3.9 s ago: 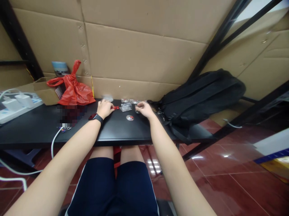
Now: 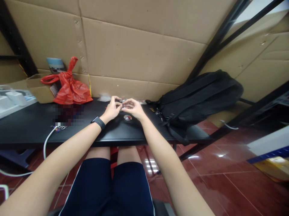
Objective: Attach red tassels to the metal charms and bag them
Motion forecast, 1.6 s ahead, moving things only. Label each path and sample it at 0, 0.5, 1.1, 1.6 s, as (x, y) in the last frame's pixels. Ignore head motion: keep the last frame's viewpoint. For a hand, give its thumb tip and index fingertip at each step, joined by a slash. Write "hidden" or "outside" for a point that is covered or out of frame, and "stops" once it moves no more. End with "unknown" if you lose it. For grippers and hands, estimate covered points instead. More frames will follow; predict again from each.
left hand: (122, 106)/(119, 101) (122, 106)/(119, 101) (123, 112)/(122, 112) (119, 107)/(119, 110)
right hand: (122, 111)/(126, 104) (122, 107)/(123, 109) (122, 109)/(123, 111) (126, 118)/(127, 117)

